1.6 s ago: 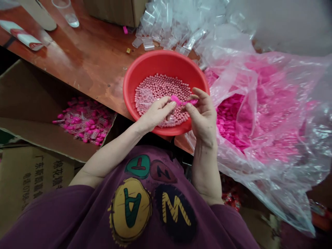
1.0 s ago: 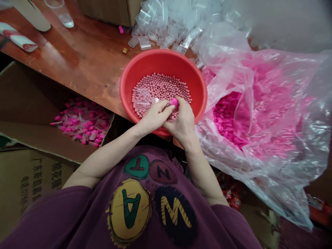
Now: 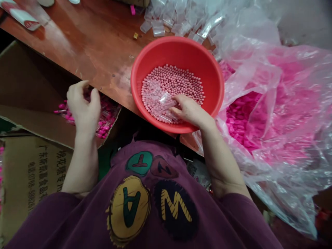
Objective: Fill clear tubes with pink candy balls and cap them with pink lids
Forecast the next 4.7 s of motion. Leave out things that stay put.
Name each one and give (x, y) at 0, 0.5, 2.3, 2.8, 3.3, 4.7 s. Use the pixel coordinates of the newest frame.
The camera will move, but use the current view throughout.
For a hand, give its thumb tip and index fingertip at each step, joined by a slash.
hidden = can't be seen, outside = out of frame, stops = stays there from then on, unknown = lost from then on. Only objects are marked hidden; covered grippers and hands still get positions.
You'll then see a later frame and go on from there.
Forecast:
clear candy tube: (166, 101) hidden hidden (205, 93) (191, 103) (182, 105)
pink lid: hidden hidden hidden hidden (236, 104) outside
left hand: (134, 85)/(136, 82) (164, 104)/(168, 105) unknown
right hand: (172, 109)/(171, 104) (172, 105)/(170, 102) (251, 125)/(248, 121) (224, 115)/(223, 112) (241, 100)/(239, 94) outside

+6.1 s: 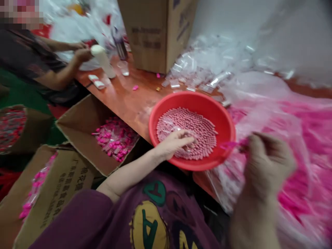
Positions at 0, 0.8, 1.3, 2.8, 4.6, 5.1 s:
clear candy tube: (188, 140) (184, 133) (190, 140) (191, 144) hidden hidden
pink lid: (233, 145) (193, 140) (208, 137) (194, 136) hidden hidden
left hand: (198, 139)/(194, 137) (191, 139)/(189, 131) (191, 139)/(196, 137) (195, 140)/(194, 141) (184, 128)/(185, 129) (210, 148)/(212, 144)
right hand: (235, 132)/(242, 133) (198, 147)/(193, 135) (204, 142)/(206, 137) (183, 146)/(191, 131) (218, 147)/(210, 143) (263, 153)/(253, 149)

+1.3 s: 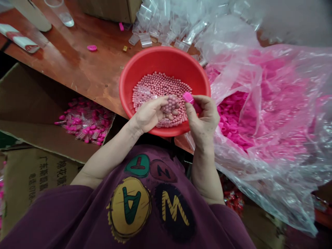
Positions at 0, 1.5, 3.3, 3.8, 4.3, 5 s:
clear candy tube: (171, 105) (171, 110) hidden hidden (115, 87) (115, 87)
pink lid: (188, 98) (174, 101) hidden hidden hidden (117, 94)
clear candy tube: hidden hidden hidden (187, 104) (183, 102) (179, 109)
left hand: (172, 104)/(176, 101) (176, 104)/(175, 106) (164, 96)/(165, 97) (190, 111)/(191, 107) (186, 95)/(195, 97) (185, 106)/(187, 106)
right hand: (184, 104)/(187, 98) (164, 114)/(171, 96) (198, 108)/(190, 106) (233, 107)/(225, 106) (216, 105)/(220, 106) (200, 100)/(196, 89)

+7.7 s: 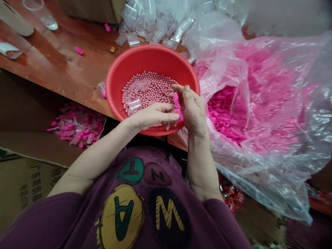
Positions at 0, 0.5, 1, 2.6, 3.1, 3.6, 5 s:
clear candy tube: (170, 119) (168, 107) (168, 108) (93, 67) (96, 90) stops
pink lid: (178, 111) (174, 95) (171, 99) (91, 58) (93, 84) stops
left hand: (183, 116)/(177, 118) (179, 94)/(175, 107) (174, 113)/(173, 108) (97, 60)/(99, 55) (128, 83)/(132, 79) (146, 108)/(148, 107) (172, 113)/(171, 113)
right hand: (187, 84)/(171, 89) (156, 117)/(176, 87) (159, 118)/(169, 92) (166, 97)/(165, 92) (160, 101)/(153, 102) (170, 95)/(165, 96) (211, 109)/(210, 110)

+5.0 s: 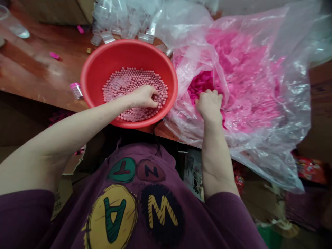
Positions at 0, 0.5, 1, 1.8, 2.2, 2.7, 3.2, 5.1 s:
clear candy tube: (155, 99) (128, 93) (127, 90) (125, 93) (123, 92) (122, 93) (130, 99) (75, 85)
pink lid: hidden (196, 76) (142, 78) (132, 81) (131, 85) (131, 87) (135, 89) (76, 79)
left hand: (155, 104)/(154, 105) (142, 98)/(137, 91) (139, 94)/(141, 83) (135, 85)/(139, 87) (139, 88)/(139, 89) (139, 86)/(138, 88) (142, 89)/(140, 93) (134, 92)/(132, 90)
right hand: (194, 96)/(194, 97) (201, 75)/(201, 69) (147, 79)/(145, 73) (139, 82)/(139, 81) (139, 86)/(135, 84) (144, 92)/(140, 77) (133, 106)/(137, 83) (138, 95)/(130, 95)

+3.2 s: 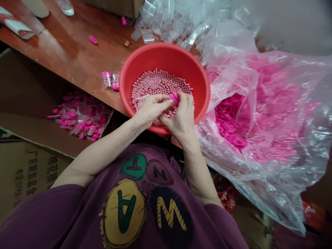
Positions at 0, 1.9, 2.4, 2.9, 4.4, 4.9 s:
clear candy tube: (171, 108) (113, 77) stops
pink lid: (174, 98) (113, 71) stops
clear candy tube: hidden hidden (168, 110) (187, 103) (170, 108) (170, 105)
left hand: (180, 100)/(175, 103) (167, 99)/(166, 97) (164, 110)/(166, 109) (190, 112)/(192, 107) (171, 109)/(175, 105) (169, 110)/(176, 96)
right hand: (162, 112)/(174, 91) (168, 102)/(161, 100) (244, 116)/(239, 114) (215, 119)/(210, 118) (186, 101)/(183, 99) (185, 100)/(183, 98)

